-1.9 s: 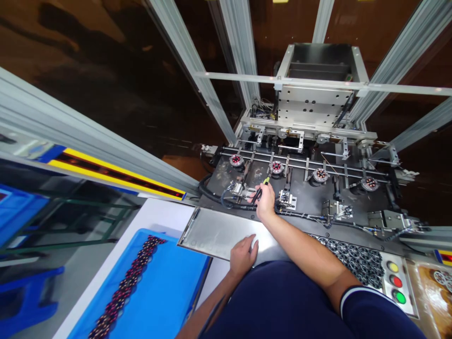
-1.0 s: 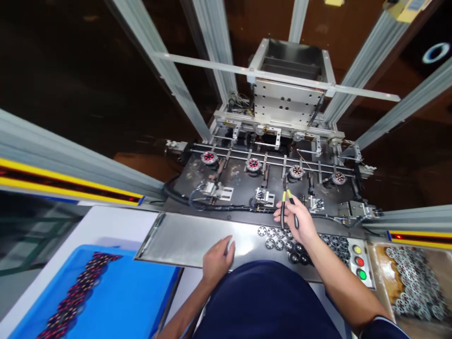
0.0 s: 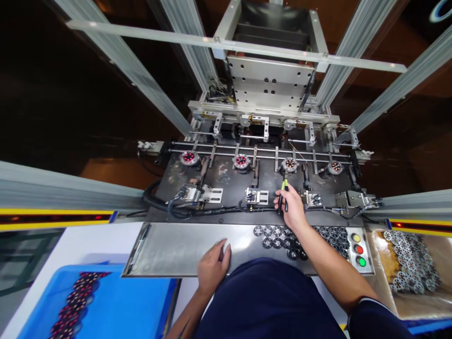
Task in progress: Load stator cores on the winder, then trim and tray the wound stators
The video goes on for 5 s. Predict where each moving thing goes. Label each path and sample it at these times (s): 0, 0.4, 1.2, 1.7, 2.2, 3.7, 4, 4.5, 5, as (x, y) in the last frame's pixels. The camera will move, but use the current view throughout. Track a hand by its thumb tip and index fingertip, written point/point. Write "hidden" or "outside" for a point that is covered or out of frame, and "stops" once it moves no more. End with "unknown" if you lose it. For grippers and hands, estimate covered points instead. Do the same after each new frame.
wire cutters with green-black handles: (285, 187) (281, 191) (273, 201) (282, 191) (285, 188) (334, 192) (334, 190) (280, 267) (232, 245)
left hand: (228, 247)/(227, 241) (229, 248)/(226, 241) (229, 248)/(226, 241) (229, 247)/(226, 241) (229, 247)/(226, 241) (230, 248)/(225, 241) (229, 247)/(225, 241) (232, 247)/(227, 242) (218, 255)/(227, 259)
right hand: (281, 192)/(281, 187) (281, 193)/(281, 185) (280, 204)/(274, 195) (282, 191)/(280, 188) (285, 188)/(282, 187) (341, 191)/(334, 187) (342, 189)/(335, 186) (308, 292)/(275, 258) (217, 281)/(223, 255)

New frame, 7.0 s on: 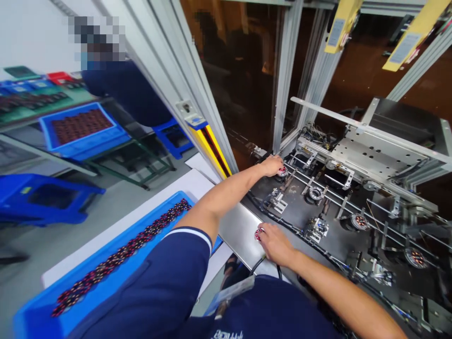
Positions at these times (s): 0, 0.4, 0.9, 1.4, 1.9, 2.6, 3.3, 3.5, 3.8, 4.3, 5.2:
red-wire wound stator: (281, 170) (241, 207) (244, 221) stops
red-wire wound stator: (259, 234) (251, 228) stops
copper-wire wound stator: (359, 221) (359, 221) (357, 220) (357, 219) (360, 226) (318, 265) (295, 244) (286, 244) (293, 264) (236, 237) (237, 227)
left hand: (285, 172)/(286, 165) (246, 212)/(247, 212) (246, 227)/(244, 219) (240, 232)/(239, 224) (284, 242)/(287, 228) (324, 301)/(325, 253) (300, 276)/(303, 233) (289, 273)/(292, 231) (292, 282)/(301, 252) (238, 253)/(241, 232) (239, 240)/(228, 217)
right hand: (260, 238)/(258, 235) (266, 243)/(260, 237) (361, 231)/(361, 221) (353, 225)/(352, 215) (359, 236)/(352, 233) (333, 293)/(340, 300) (321, 332)/outside (332, 334)/(331, 327) (317, 281)/(311, 276) (329, 292)/(338, 305) (416, 265)/(417, 254)

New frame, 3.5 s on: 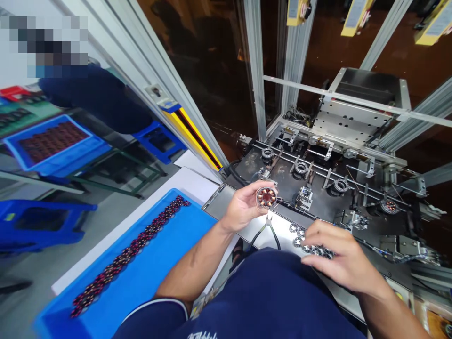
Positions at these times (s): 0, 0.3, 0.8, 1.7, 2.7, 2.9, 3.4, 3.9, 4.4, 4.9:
copper-wire wound stator: (266, 197) (273, 210) (229, 210) (233, 210) stops
copper-wire wound stator: (388, 205) (388, 205) (388, 205) (391, 208) (386, 206) (389, 206) (361, 197) (244, 215) stops
bare grey stator core: (298, 243) (298, 243) (298, 243) (298, 243) (298, 243) (298, 243) (298, 243) (294, 239) (291, 235) (277, 222)
left hand: (268, 214)/(271, 186) (273, 223)/(278, 199) (232, 221)/(234, 206) (236, 219)/(223, 203) (231, 218)/(226, 210) (230, 218)/(225, 210) (231, 215)/(230, 209) (223, 231)/(221, 222) (250, 229)/(248, 220) (264, 227)/(267, 217)
right hand: (306, 251)/(305, 247) (287, 210)/(289, 216) (309, 232)/(317, 241) (390, 213)/(391, 204) (383, 208)/(382, 203) (384, 207)/(382, 202) (356, 205)/(353, 204) (248, 230)/(248, 222) (286, 236)/(286, 231) (277, 230)/(273, 223)

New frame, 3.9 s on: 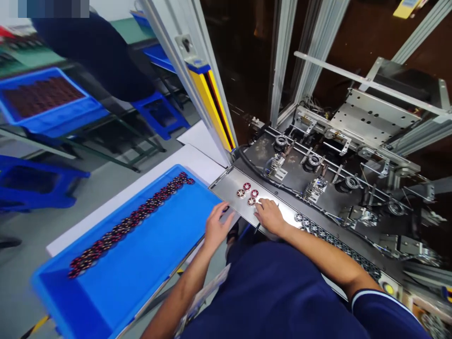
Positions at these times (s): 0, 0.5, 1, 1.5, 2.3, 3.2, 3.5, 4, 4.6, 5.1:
bare grey stator core: (300, 229) (297, 225) (290, 211) (301, 211) (297, 223) (280, 138) (279, 141) stops
bare grey stator core: (304, 238) (304, 238) (304, 238) (304, 238) (304, 238) (304, 238) (304, 238) (304, 238) (304, 238) (299, 231)
left hand: (233, 212)/(231, 204) (261, 214)/(260, 205) (282, 213)/(282, 204) (298, 220)/(294, 199) (298, 233)/(303, 214) (233, 200)/(230, 199) (233, 199)/(229, 198) (234, 200)/(230, 199) (256, 210)/(259, 203) (298, 241)/(303, 235)
right hand: (256, 215)/(257, 208) (293, 225)/(292, 220) (289, 218)/(286, 210) (302, 222)/(304, 206) (308, 230)/(298, 230) (277, 140)/(277, 136) (277, 142)/(277, 139) (277, 143)/(278, 140) (289, 146)/(280, 139) (335, 210)/(320, 194)

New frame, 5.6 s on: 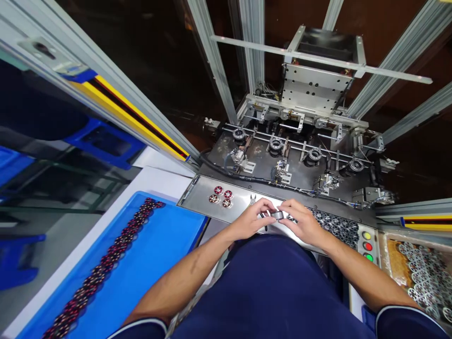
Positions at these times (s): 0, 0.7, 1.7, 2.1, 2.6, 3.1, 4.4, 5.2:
bare grey stator core: (277, 215) (266, 212) (273, 143) (272, 144) (275, 143) stops
bare grey stator core: (290, 216) (290, 216) (290, 216) (290, 216) (290, 216) (290, 216) (280, 217) (297, 168)
left hand: (274, 219)/(273, 211) (265, 219)/(267, 205) (243, 199)/(242, 199) (243, 199)/(241, 200) (234, 205)/(234, 205) (277, 227)/(282, 219) (280, 220)/(279, 212) (273, 215)/(274, 203)
right hand: (280, 220)/(274, 207) (272, 215)/(264, 221) (275, 145)/(275, 148) (270, 148)/(271, 145) (280, 148)/(273, 144) (282, 150)/(273, 145) (285, 222)/(280, 210) (304, 174)/(298, 180)

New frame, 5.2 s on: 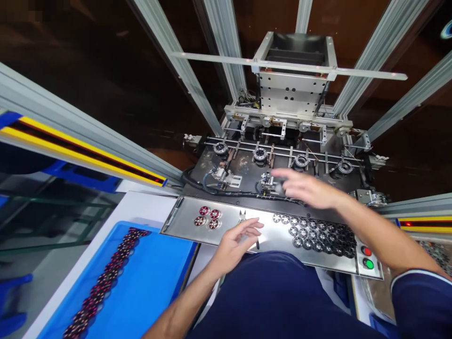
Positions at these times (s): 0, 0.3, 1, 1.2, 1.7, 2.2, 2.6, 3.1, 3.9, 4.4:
bare grey stator core: (281, 181) (301, 159) stops
bare grey stator core: (297, 243) (297, 243) (294, 242) (292, 243) (279, 236) (257, 225) (259, 235) (262, 240) (343, 169) (343, 168)
left hand: (257, 239)/(260, 222) (255, 240)/(257, 233) (289, 256)/(299, 244) (286, 255)/(293, 246) (281, 243)/(281, 237) (255, 236)/(254, 218) (257, 244)/(256, 225) (261, 249)/(268, 232) (226, 213)/(221, 208) (230, 214)/(223, 209)
right hand: (286, 189)/(282, 196) (302, 159)/(302, 163) (301, 162)/(301, 167) (300, 162)/(302, 168) (316, 166)/(298, 163) (287, 191)/(276, 173) (264, 243)/(249, 229) (269, 250)/(265, 258) (344, 168)/(343, 169) (341, 171)/(341, 169)

